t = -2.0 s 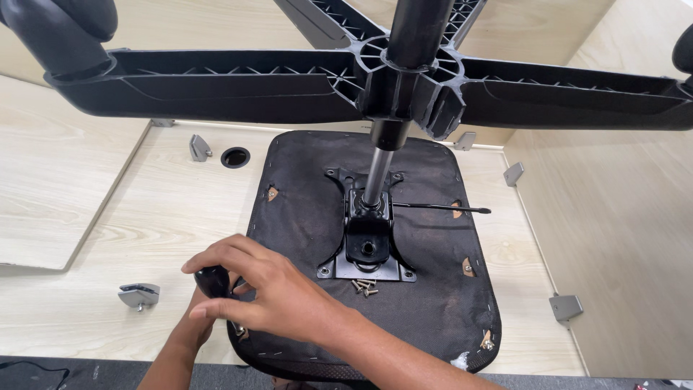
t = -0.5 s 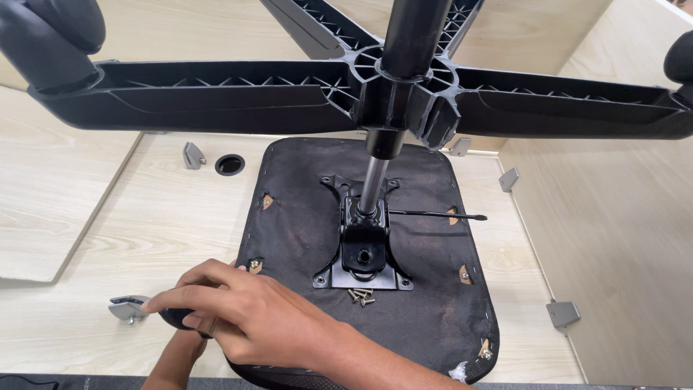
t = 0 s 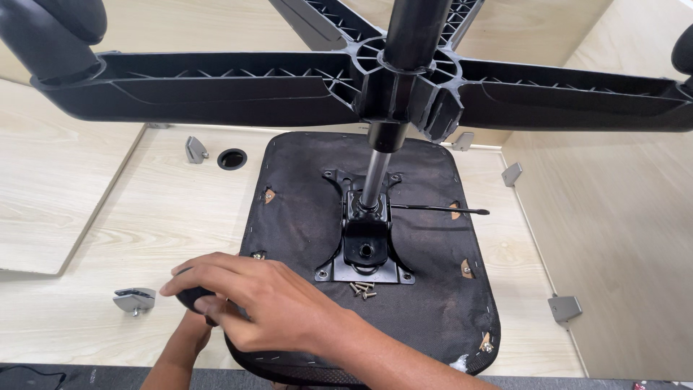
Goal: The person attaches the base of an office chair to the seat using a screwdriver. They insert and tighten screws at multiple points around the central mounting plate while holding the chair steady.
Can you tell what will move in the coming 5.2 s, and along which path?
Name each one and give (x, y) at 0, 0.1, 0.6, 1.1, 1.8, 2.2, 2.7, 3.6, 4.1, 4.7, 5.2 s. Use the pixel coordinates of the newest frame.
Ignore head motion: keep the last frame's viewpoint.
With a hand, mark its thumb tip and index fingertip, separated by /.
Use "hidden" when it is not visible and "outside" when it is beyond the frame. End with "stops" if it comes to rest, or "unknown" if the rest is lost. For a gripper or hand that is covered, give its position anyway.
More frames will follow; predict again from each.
black-handled screwdriver: (202, 302) (206, 306) (203, 299) (206, 310) (204, 310) (214, 297) (204, 296) (233, 247) (268, 306) (266, 310) (264, 310)
left hand: (228, 272)/(236, 255) (228, 272)/(236, 254) (229, 275)/(236, 256) (234, 278)/(240, 253) (233, 276)/(239, 258) (235, 274)/(240, 273) (230, 273)/(237, 267) (234, 264)/(239, 275) (242, 262)/(245, 260) stops
right hand: (200, 310)/(168, 290) (180, 331)/(168, 297) (204, 313)/(167, 279) (182, 346)/(172, 299) (186, 333)/(166, 293) (214, 311)/(188, 275) (209, 316)/(176, 288) (233, 276)/(214, 285) (230, 352)/(241, 330) stops

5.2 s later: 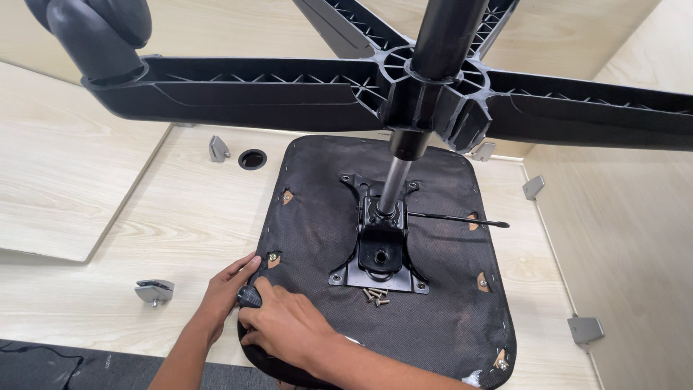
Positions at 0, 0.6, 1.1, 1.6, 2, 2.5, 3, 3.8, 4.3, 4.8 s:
right hand: (247, 344)/(253, 330) (246, 347)/(254, 326) (246, 347)/(250, 324) (248, 353)/(253, 329) (250, 351)/(250, 328) (248, 352)/(249, 328) (249, 350)/(249, 328) (254, 345)/(240, 328) stops

